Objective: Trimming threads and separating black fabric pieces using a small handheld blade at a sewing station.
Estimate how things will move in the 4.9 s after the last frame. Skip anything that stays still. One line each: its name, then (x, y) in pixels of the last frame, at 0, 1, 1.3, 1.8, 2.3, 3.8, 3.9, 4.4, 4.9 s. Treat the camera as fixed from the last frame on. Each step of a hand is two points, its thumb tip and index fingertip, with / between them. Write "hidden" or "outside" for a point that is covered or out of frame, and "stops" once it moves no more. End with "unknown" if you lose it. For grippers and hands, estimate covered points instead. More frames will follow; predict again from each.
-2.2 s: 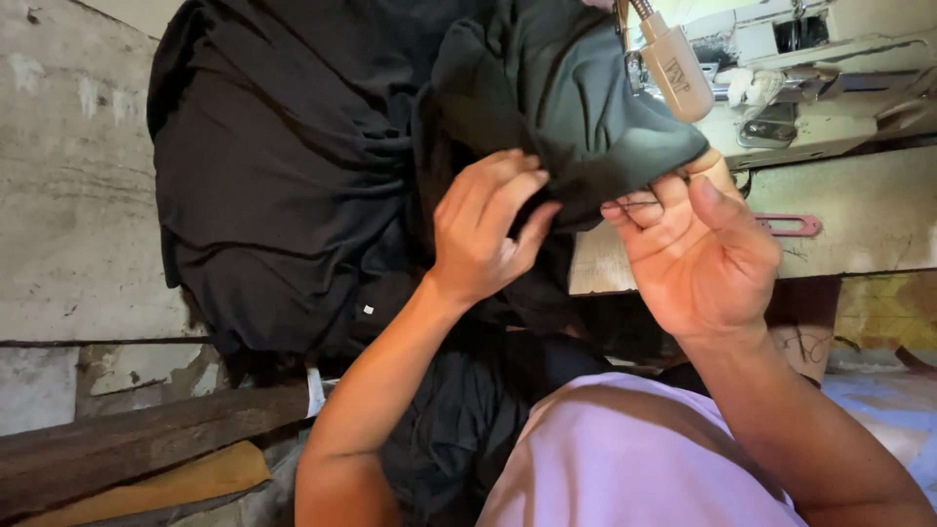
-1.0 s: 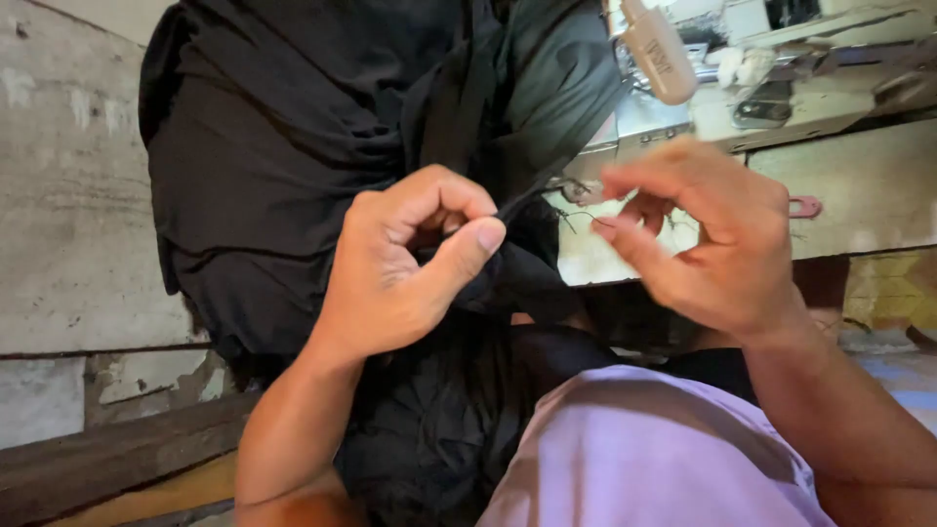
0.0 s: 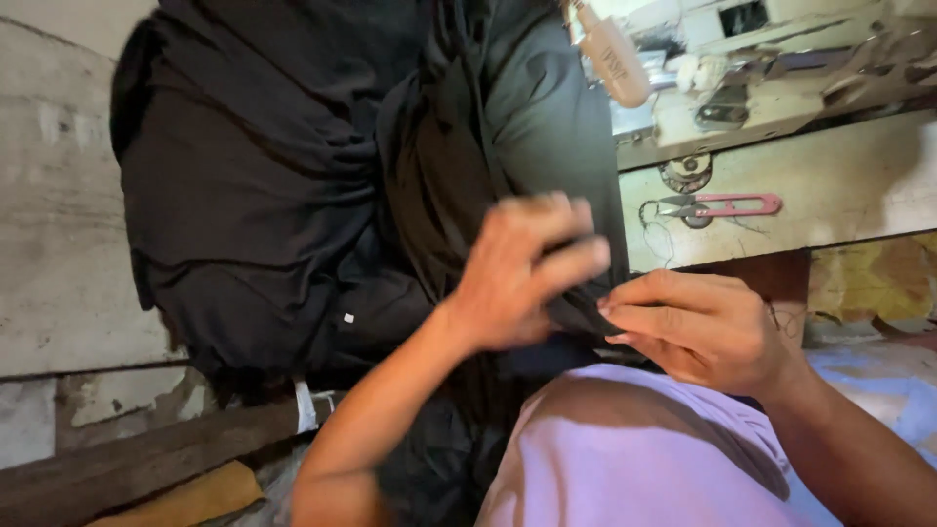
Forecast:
pink thread snips: (717, 206) (717, 206) (717, 212) (716, 217) (753, 211) (590, 176) (589, 177) (603, 161) (685, 178)
black fabric garment: (505, 154) (500, 103) (489, 127) (483, 117) (492, 123) (487, 125) (488, 126) (488, 128) (492, 139)
left hand: (581, 286)/(599, 252) (547, 232)/(608, 174) (527, 229)/(548, 223) (519, 188)/(539, 134) (549, 181)/(570, 180) (563, 206)/(576, 208) (559, 208)/(574, 208) (552, 226)/(565, 226) (584, 320)/(611, 300)
right hand: (618, 333)/(608, 315) (616, 199)/(614, 197) (663, 199)/(665, 190) (707, 231)/(721, 204) (763, 213)/(763, 214) (579, 186)/(592, 167) (575, 184)/(588, 167) (572, 152)/(586, 139) (640, 170)/(650, 170)

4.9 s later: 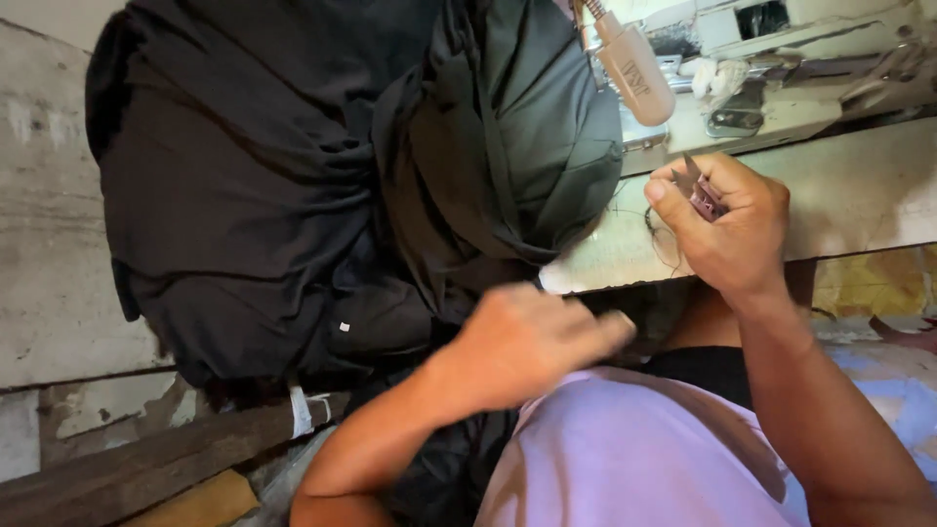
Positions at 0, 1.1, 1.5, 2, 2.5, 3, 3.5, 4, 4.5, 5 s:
pink thread snips: (701, 192) (712, 158) (688, 181) (698, 165) (579, 134) (689, 215) (722, 223) stops
black fabric garment: (498, 146) (502, 135) (513, 162) (510, 213) (490, 110) (499, 149) (487, 137) (487, 136) (483, 131) (486, 140)
left hand: (595, 341)/(624, 321) (581, 247)/(589, 215) (471, 164)/(507, 148) (546, 132)/(557, 137) (544, 163)/(557, 169) (476, 186)/(477, 202) (501, 224)/(499, 233) (513, 218)/(511, 185) (482, 236)/(505, 237) (511, 203)/(518, 216)
right hand: (653, 180)/(663, 180) (678, 163)/(686, 151) (660, 183)/(665, 168) (664, 174)/(674, 148) (595, 143)/(605, 148) (696, 190)/(698, 201) (671, 171)/(670, 161) (603, 158)/(576, 147) (586, 152)/(548, 130) (585, 134)/(571, 139)

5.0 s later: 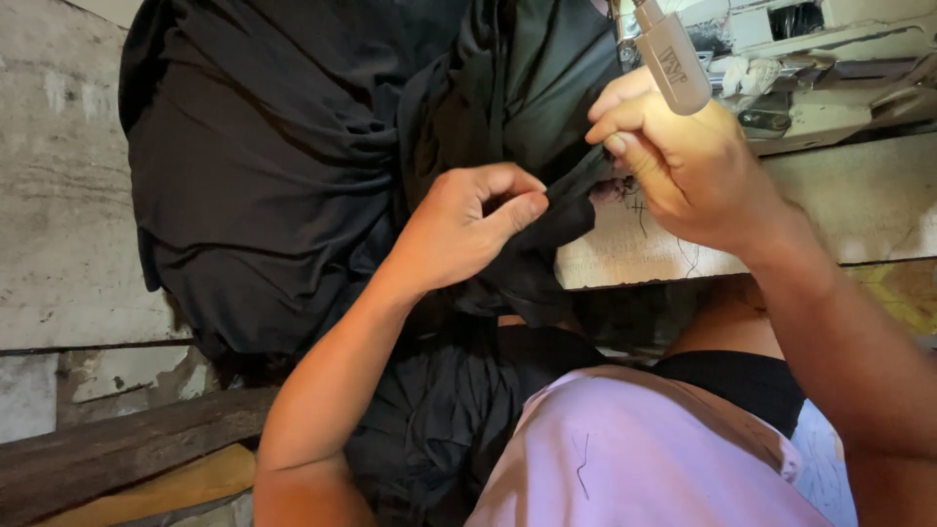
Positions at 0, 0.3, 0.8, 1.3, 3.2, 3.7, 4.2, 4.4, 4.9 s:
pink thread snips: (742, 213) (742, 213) (742, 213) (742, 213) (742, 213) (742, 213) (742, 213) (750, 222) (754, 193)
black fabric garment: (512, 132) (523, 120) (515, 105) (541, 102) (481, 178) (492, 188) (503, 198) (500, 201) (485, 204)
left hand: (536, 194)/(541, 207) (518, 178)/(512, 153) (540, 184)/(547, 182) (596, 181)/(614, 178) (609, 71)/(585, 71) unknown
right hand: (616, 127)/(601, 131) (585, 194)/(587, 189) (584, 169)/(557, 150) (654, 246)/(640, 245) unknown

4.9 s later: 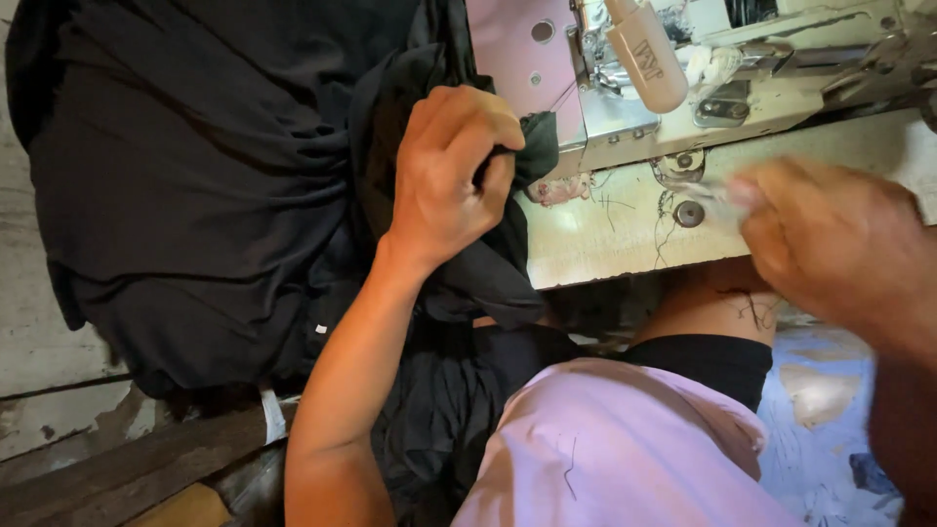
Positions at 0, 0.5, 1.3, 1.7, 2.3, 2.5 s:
pink thread snips: (713, 190) (581, 119) (598, 122) (671, 209) (667, 237) (667, 237)
black fabric garment: (447, 220) (439, 213) (434, 184) (342, 182) (372, 246) (478, 235)
left hand: (486, 139)/(506, 146) (493, 145)/(510, 153) (476, 143)/(492, 156) (119, 132)/(156, 134) (379, 369)/(418, 364) (400, 372)/(402, 352)
right hand: (747, 206)/(738, 191) (593, 129)/(620, 133) (605, 146)/(622, 140) (678, 194)/(689, 204) (437, 354)/(431, 339) (675, 300)/(680, 290)

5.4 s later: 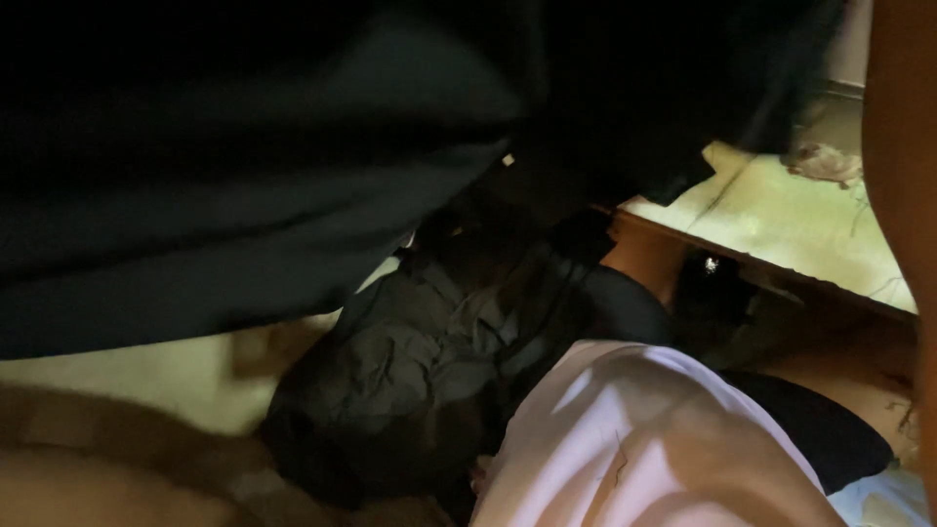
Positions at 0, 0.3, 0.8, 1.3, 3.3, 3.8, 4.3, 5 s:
black fabric garment: (366, 146) (337, 373) (356, 290) (471, 329) stops
black fabric garment: hidden hidden hidden hidden hidden (731, 147) (714, 155) (754, 180)
left hand: (12, 358)/(17, 365) (88, 369)/(95, 377) unknown

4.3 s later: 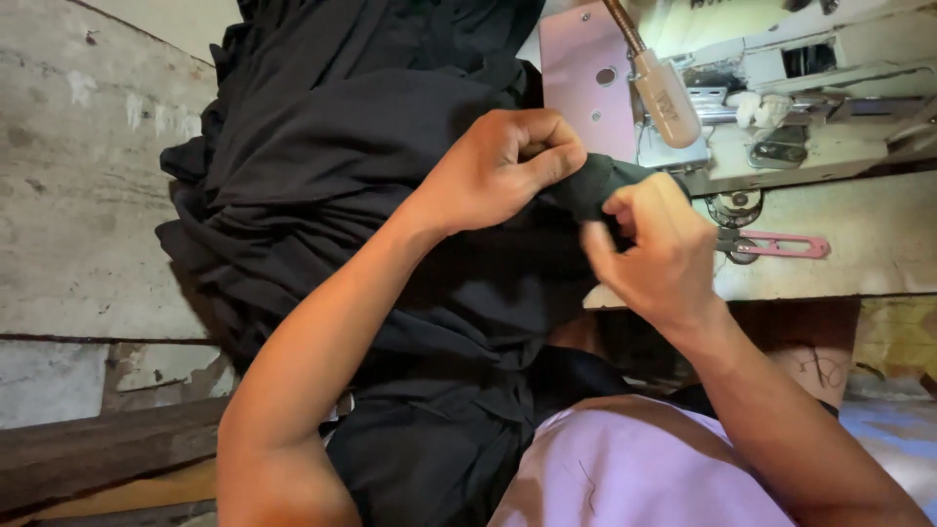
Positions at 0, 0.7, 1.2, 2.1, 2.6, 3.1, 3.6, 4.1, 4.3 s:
black fabric garment: (505, 263) (540, 271) (555, 258) (554, 256) (567, 229) (568, 226) (564, 224) (512, 247) (573, 156)
left hand: (577, 153)/(573, 167) (568, 195)/(566, 193) (582, 163)/(611, 156) (589, 153)/(588, 160) (625, 80)/(610, 87) (630, 68)/(615, 39) (591, 64)/(597, 64) (501, 200)/(479, 222) (620, 262)/(556, 272)
right hand: (595, 211)/(613, 209) (672, 214)/(654, 216) (682, 196)/(671, 186) (644, 203)/(645, 196) (668, 189)/(691, 234) (672, 178)/(712, 226) (661, 194)/(678, 230) (600, 256)/(583, 238) (585, 269)/(569, 247)

